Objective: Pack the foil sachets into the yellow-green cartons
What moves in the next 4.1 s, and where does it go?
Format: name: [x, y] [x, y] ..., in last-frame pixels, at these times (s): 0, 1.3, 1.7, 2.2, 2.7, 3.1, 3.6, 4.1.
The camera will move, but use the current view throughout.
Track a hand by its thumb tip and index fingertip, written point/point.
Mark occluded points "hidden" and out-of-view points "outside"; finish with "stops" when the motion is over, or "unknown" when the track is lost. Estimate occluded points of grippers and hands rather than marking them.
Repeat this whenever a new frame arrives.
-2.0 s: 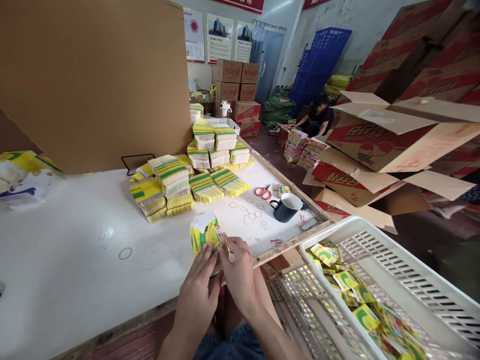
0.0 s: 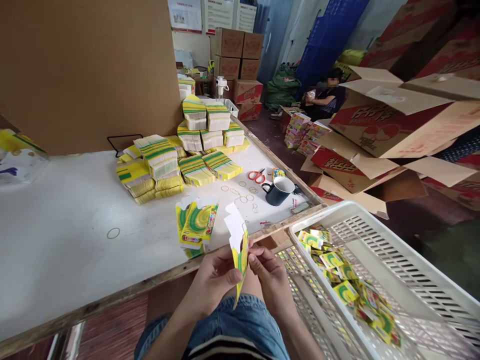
yellow-green carton: [239, 255] [227, 268] [234, 260] [245, 257] [246, 273] [249, 270] [283, 263] hidden
left hand: [244, 273]/[254, 245] [234, 263]/[244, 256] [235, 246]/[239, 237] [238, 257]/[227, 229] [243, 273]/[240, 242] [246, 269]/[248, 244] [246, 266]/[245, 236] [206, 250]/[201, 224]
right hand: [250, 255]/[247, 254] [239, 262]/[236, 260] [246, 252]/[245, 236] [255, 255]/[255, 236] [256, 254]/[250, 237] [255, 261]/[251, 244] [296, 256]/[291, 247] [212, 223]/[215, 224]

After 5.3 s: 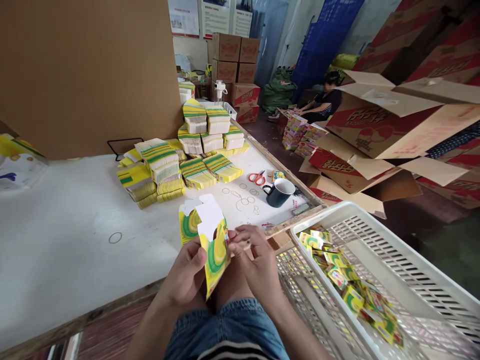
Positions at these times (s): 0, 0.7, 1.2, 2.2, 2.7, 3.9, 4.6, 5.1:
yellow-green carton: [215, 250] [206, 272] [198, 274] [224, 255] [246, 290] [248, 278] [310, 241] hidden
left hand: [206, 250]/[229, 231] [202, 248]/[219, 244] [199, 249]/[219, 254] [221, 254]/[205, 225] [245, 295]/[243, 269] [248, 273]/[242, 251] [203, 253]/[201, 227] [195, 259]/[197, 240]
right hand: [230, 244]/[230, 243] [205, 268]/[208, 249] [210, 259]/[211, 256] [234, 254]/[234, 237] [256, 270]/[251, 273] [252, 264]/[249, 249] [299, 233]/[301, 227] [220, 241]/[217, 244]

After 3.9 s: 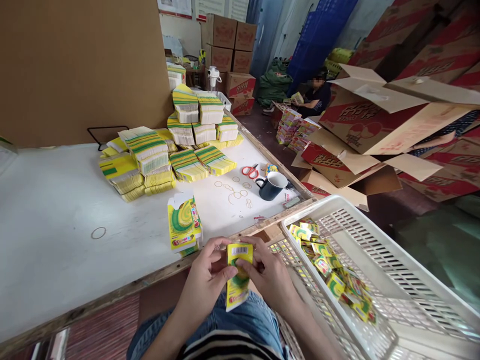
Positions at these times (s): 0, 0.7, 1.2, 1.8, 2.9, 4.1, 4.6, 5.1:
yellow-green carton: [239, 273] [302, 234] hidden hidden hidden hidden hidden hidden
yellow-green carton: [183, 220] [184, 219] [181, 221] [204, 225] [154, 193] [210, 268] [204, 272] [220, 260]
left hand: [239, 268]/[233, 246] [193, 248]/[191, 221] [184, 254]/[187, 235] [202, 251]/[204, 235] [150, 228]/[155, 214] [216, 251]/[222, 250] [209, 255]/[217, 258] [216, 247]/[220, 237]
right hand: [244, 258]/[241, 242] [291, 227]/[293, 221] [211, 235]/[208, 239] [212, 231]/[206, 228] [207, 221]/[212, 216] [230, 252]/[219, 240] [229, 257]/[217, 257] [224, 251]/[221, 256]

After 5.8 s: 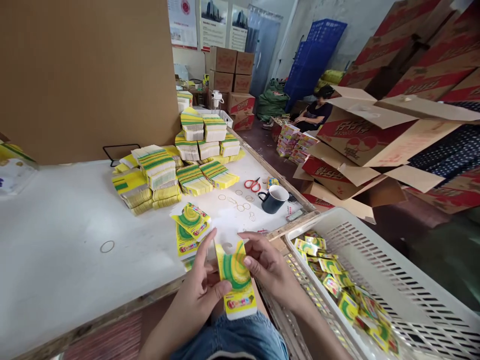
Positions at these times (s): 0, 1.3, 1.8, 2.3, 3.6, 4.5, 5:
yellow-green carton: [236, 277] [230, 274] [230, 277] [256, 267] hidden hidden hidden
yellow-green carton: [192, 219] [192, 219] [192, 219] [192, 219] [195, 227] [202, 280] [215, 285]
left hand: [230, 278]/[211, 234] [228, 272]/[223, 244] [227, 275]/[228, 254] [250, 274]/[255, 263] [194, 243]/[199, 241] [200, 274]/[206, 283] unknown
right hand: [243, 259]/[237, 238] [237, 259]/[234, 241] [236, 257]/[236, 257] [266, 271]/[268, 273] [211, 236]/[212, 229] [219, 267]/[214, 259] [218, 263]/[214, 266]

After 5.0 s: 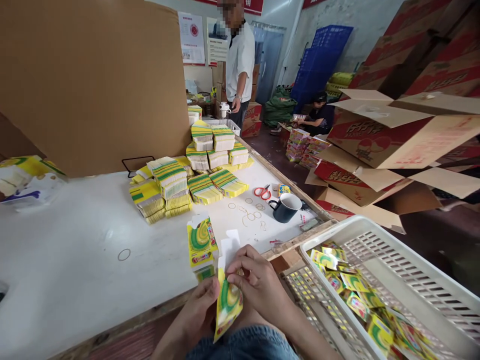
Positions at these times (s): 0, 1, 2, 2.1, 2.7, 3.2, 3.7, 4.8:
yellow-green carton: [228, 297] [235, 291] [237, 286] [239, 287] [241, 294] [246, 274] hidden hidden
yellow-green carton: [201, 240] [201, 240] [201, 240] [201, 240] [201, 240] [201, 240] [201, 237] [221, 285]
right hand: [231, 274]/[227, 277] [245, 273]/[240, 260] [243, 281]/[240, 259] [245, 276]/[242, 257] [251, 269]/[248, 269] [259, 275]/[258, 271] [253, 255]/[250, 256] [231, 287]/[230, 279]

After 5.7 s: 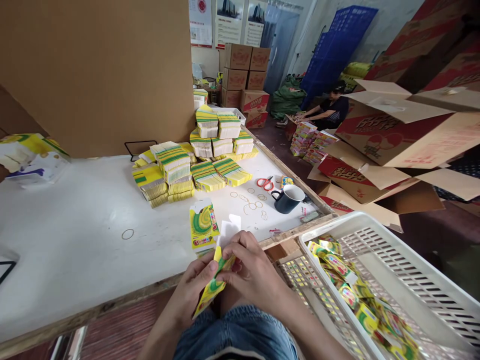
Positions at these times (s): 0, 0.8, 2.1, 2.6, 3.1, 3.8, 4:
yellow-green carton: [215, 275] [210, 271] [234, 280] [246, 303] [245, 281] [250, 276] [270, 273]
left hand: [216, 261]/[226, 251] [213, 257]/[222, 245] [234, 280]/[226, 247] [247, 302]/[236, 274] [242, 274]/[239, 250] [250, 269]/[243, 242] [270, 262]/[266, 242]
right hand: [221, 274]/[222, 264] [220, 264]/[222, 261] [245, 266]/[240, 253] [251, 271]/[243, 279] [256, 262]/[245, 255] [254, 246]/[248, 242] [267, 244]/[263, 243]

